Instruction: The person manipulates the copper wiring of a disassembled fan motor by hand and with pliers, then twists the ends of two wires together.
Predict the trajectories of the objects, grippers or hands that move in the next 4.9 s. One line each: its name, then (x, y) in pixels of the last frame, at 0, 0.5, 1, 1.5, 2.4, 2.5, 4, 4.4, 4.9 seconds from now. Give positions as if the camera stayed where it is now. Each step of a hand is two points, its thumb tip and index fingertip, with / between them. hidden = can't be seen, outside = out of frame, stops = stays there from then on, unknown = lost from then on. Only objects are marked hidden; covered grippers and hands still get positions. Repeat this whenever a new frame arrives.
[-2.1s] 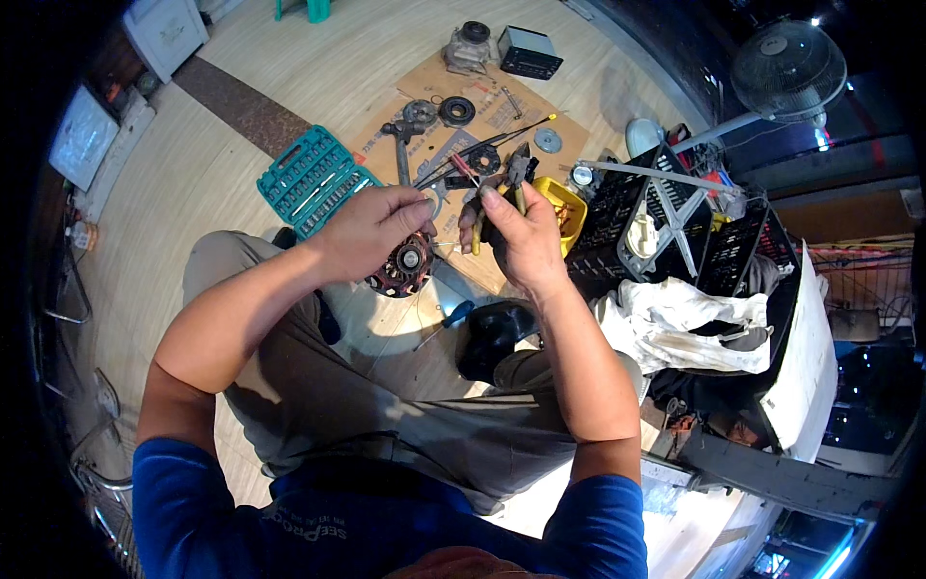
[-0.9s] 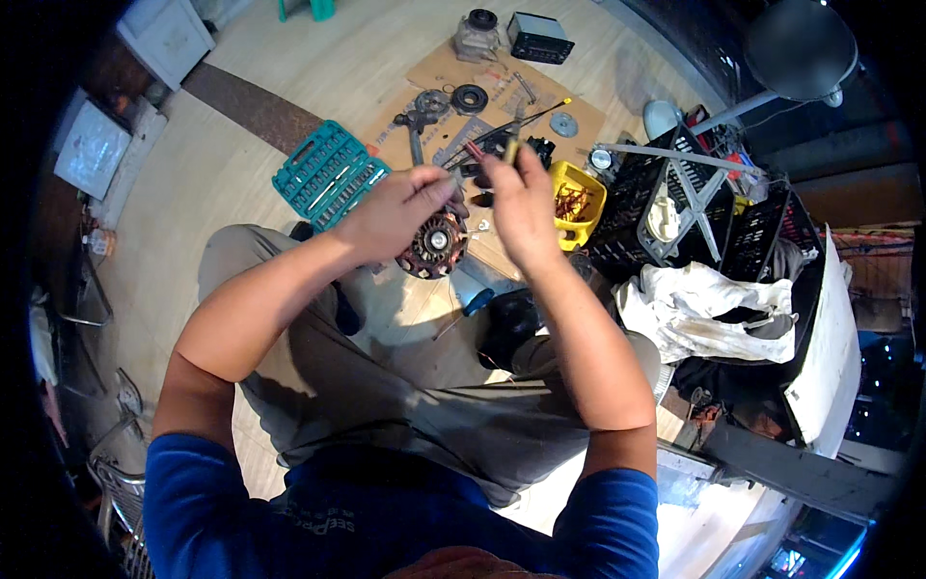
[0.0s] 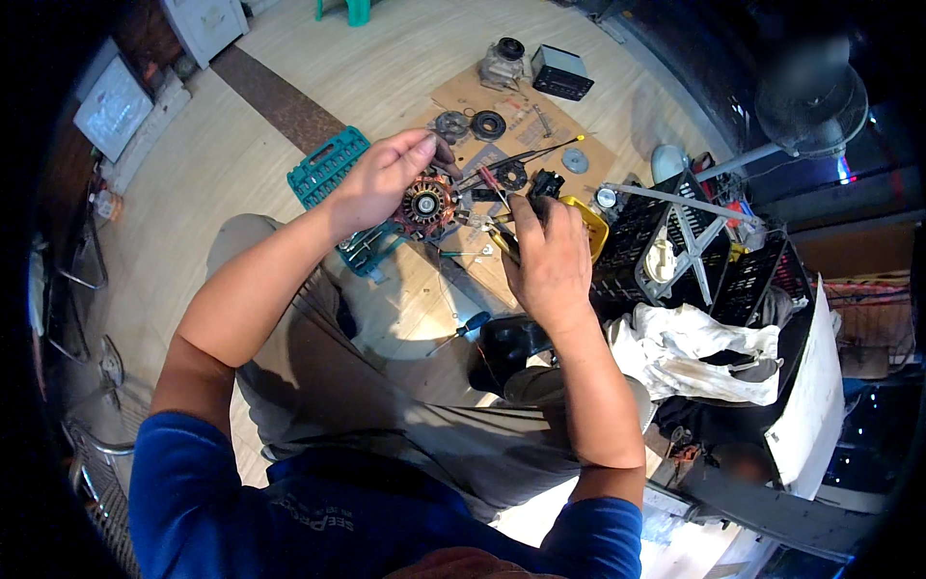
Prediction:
round motor stator with copper windings: (425, 206) (428, 204) (429, 200) (437, 212) (433, 195) (432, 195) (432, 212) (419, 211) (388, 202)
yellow-handled pliers: (499, 233) (490, 238) (511, 217) (516, 217) (501, 229) (500, 229) (470, 235) (494, 232) (509, 283)
left hand: (434, 138)/(451, 160) (432, 136)/(451, 161) (424, 135)/(446, 146) (437, 155)/(455, 155) (413, 129)/(445, 146) (414, 129)/(444, 146) (426, 159)/(429, 162) (417, 161)/(416, 167) (379, 160)/(387, 168)
right hand: (516, 245)/(518, 201) (509, 253)/(509, 199) (491, 240)/(508, 214) (482, 251)/(481, 220) (503, 255)/(523, 219) (505, 256)/(525, 218) (482, 256)/(499, 239) (485, 249)/(508, 241) (496, 288)/(521, 288)

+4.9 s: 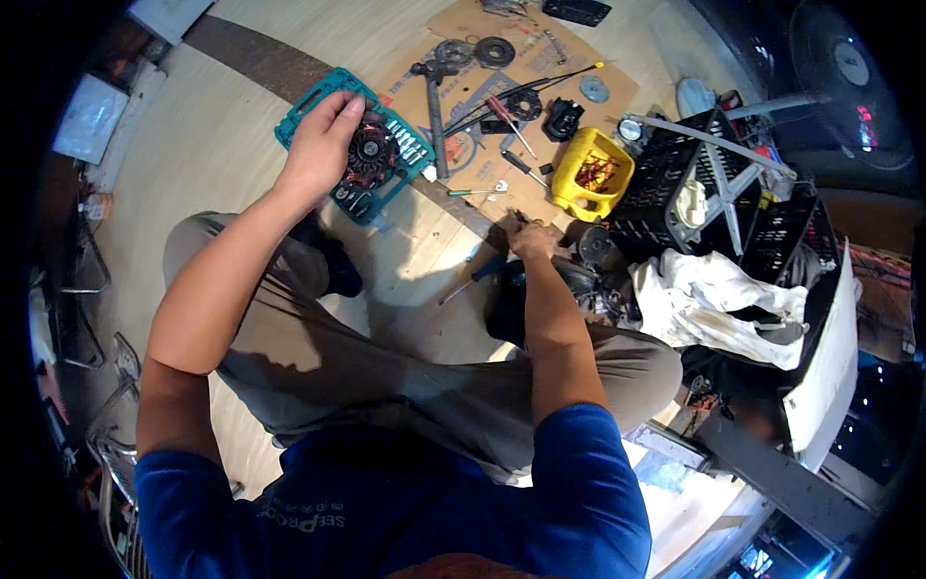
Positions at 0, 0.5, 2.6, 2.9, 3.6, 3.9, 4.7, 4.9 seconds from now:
round motor stator with copper windings: (370, 151) (354, 179) (362, 187) stops
long thin copper wire: hidden hidden (462, 445) (373, 414) (464, 189) (457, 181) (407, 211) (417, 165)
left hand: (350, 106)/(362, 113) (364, 143)/(369, 140) (432, 17)/(440, 21) (422, 34)/(430, 36) (465, 137)/(481, 114) (464, 69)/(479, 67) (393, 37)/(411, 44) (411, 33)/(433, 38)
right hand: (505, 227)/(533, 226) (494, 204)/(520, 200) (464, 450)/(471, 437) (392, 410)/(398, 396) (461, 147)/(447, 167) (451, 167)/(444, 192) (409, 205)/(408, 204) (414, 166)/(407, 173)

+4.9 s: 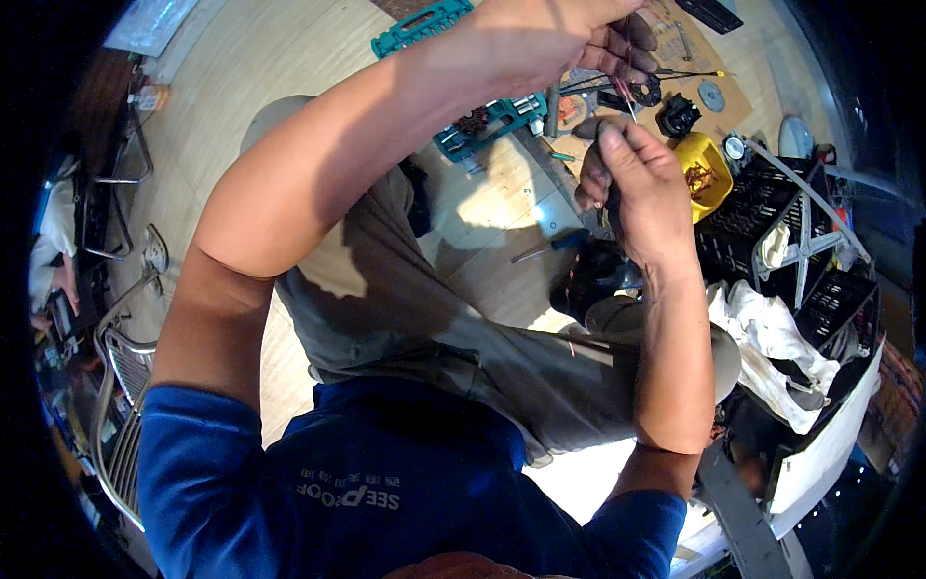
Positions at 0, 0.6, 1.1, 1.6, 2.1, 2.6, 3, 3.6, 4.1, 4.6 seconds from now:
long thin copper wire: (600, 133) (631, 126) (623, 125) (631, 133) (630, 132) (631, 103) (639, 121) (651, 150) (647, 131) (664, 142)
left hand: outside/(657, 11) outside/(665, 17) (663, 36)/(661, 64) (656, 67)/(656, 88) (615, 137)/(602, 149) (627, 83)/(625, 92) (661, 29)/(673, 45) (645, 116)/(637, 114) (668, 32)/(690, 52) (647, 143)/(641, 135)
right hand: (595, 133)/(576, 135) (624, 127)/(607, 131) (615, 144)/(603, 146) (624, 145)/(618, 151) (642, 142)/(640, 152) (640, 123)/(624, 120) (616, 140)/(602, 130) (668, 128)/(659, 137) (632, 136)/(617, 140) (678, 139)/(670, 151)

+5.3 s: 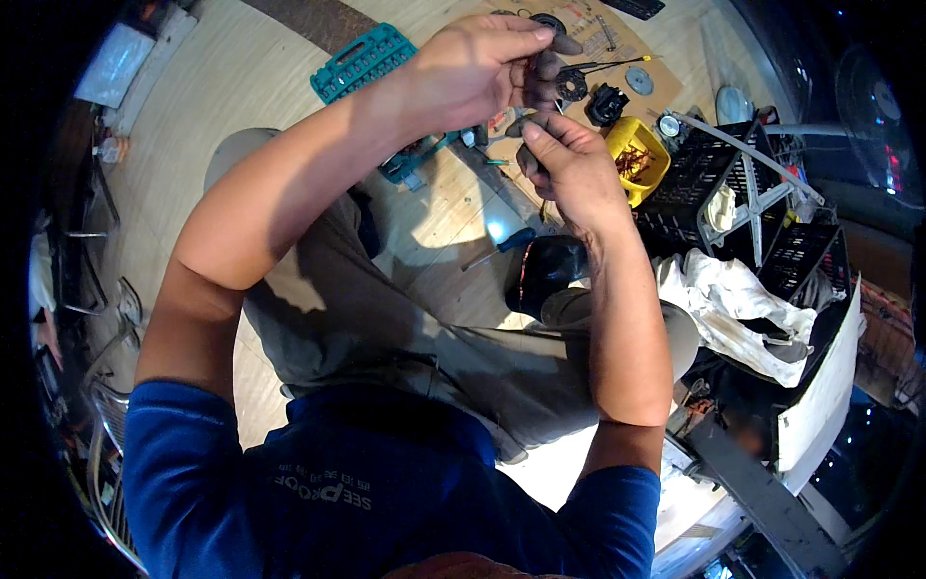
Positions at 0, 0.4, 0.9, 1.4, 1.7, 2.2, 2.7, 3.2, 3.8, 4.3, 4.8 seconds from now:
long thin copper wire: (524, 123) (556, 119) (519, 84) (546, 131) (538, 108) (531, 126) (542, 109) (515, 124) (546, 118) (464, 252) (477, 222)
left hand: (552, 33)/(570, 54) (538, 133)/(533, 148) (529, 39)/(554, 54) (530, 129)/(526, 144) (535, 76)/(547, 92) (538, 42)/(552, 68) (535, 94)/(536, 110) (531, 26)/(554, 41) (536, 22)/(551, 45) (483, 2)/(498, 17) (458, 22)/(462, 38)
right hand: (533, 120)/(521, 124) (562, 121)/(555, 138) (509, 124)/(492, 126) (553, 128)/(546, 144) (543, 119)/(527, 125) (527, 141)/(521, 154) (553, 119)/(538, 127) (515, 139)/(505, 152) (548, 131)/(534, 151) (474, 264)/(477, 265) (517, 262)/(506, 243)

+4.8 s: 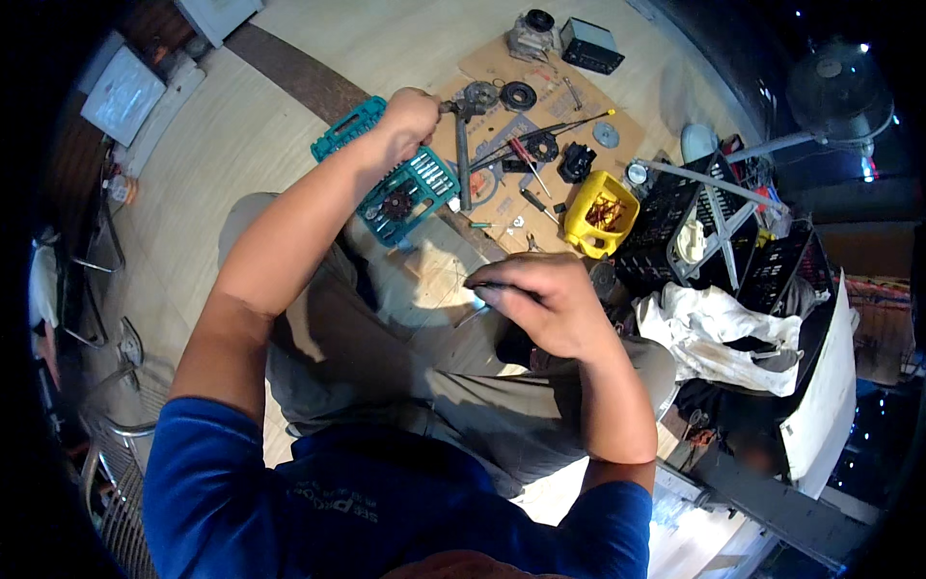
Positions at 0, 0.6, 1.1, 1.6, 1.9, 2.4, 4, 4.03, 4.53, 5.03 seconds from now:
long thin copper wire: (460, 272) (589, 209) (474, 248) (572, 210) (565, 203) (477, 211) (487, 223) (490, 223) (496, 198) (485, 214)
left hand: (438, 100)/(442, 114) (426, 208)/(427, 203) (379, 49)/(392, 56) (374, 115)/(374, 134) (409, 170)/(403, 169) (396, 58)/(418, 60) (489, 164)/(495, 179) (495, 184)/(494, 200) (488, 185)/(484, 183) (484, 128)/(498, 146)
right hand: (492, 294)/(481, 280) (638, 232)/(651, 219) (525, 320)/(526, 313) (628, 230)/(630, 229) (627, 220)/(629, 219) (513, 258)/(509, 256) (493, 233)/(488, 227) (497, 235)/(492, 227) (504, 208)/(493, 213) (488, 231)/(485, 241)

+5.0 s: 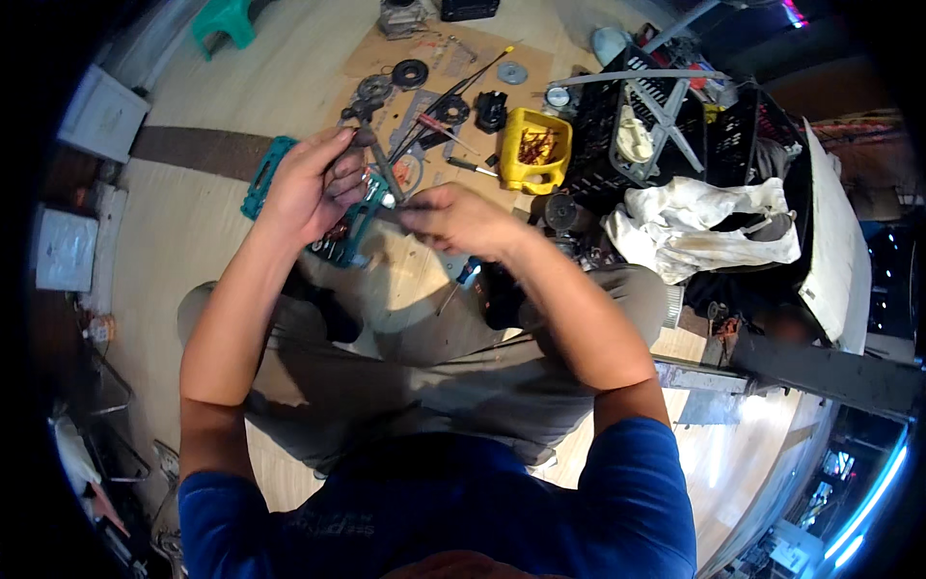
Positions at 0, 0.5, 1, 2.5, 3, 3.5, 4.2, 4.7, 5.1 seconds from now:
long thin copper wire: (388, 206) (490, 302) (492, 317) hidden hidden hidden (367, 167) (388, 170) (401, 169)
left hand: (348, 128)/(369, 138) (406, 218)/(405, 218) (402, 164)/(416, 166) (213, 106)/(211, 104) unknown
right hand: (401, 219)/(404, 230) (410, 214)/(414, 225) (400, 195)/(397, 200) (716, 464)/(708, 470) outside (583, 516)/(590, 508) (376, 182)/(363, 195) (397, 179)/(399, 190) (412, 162)/(410, 173)

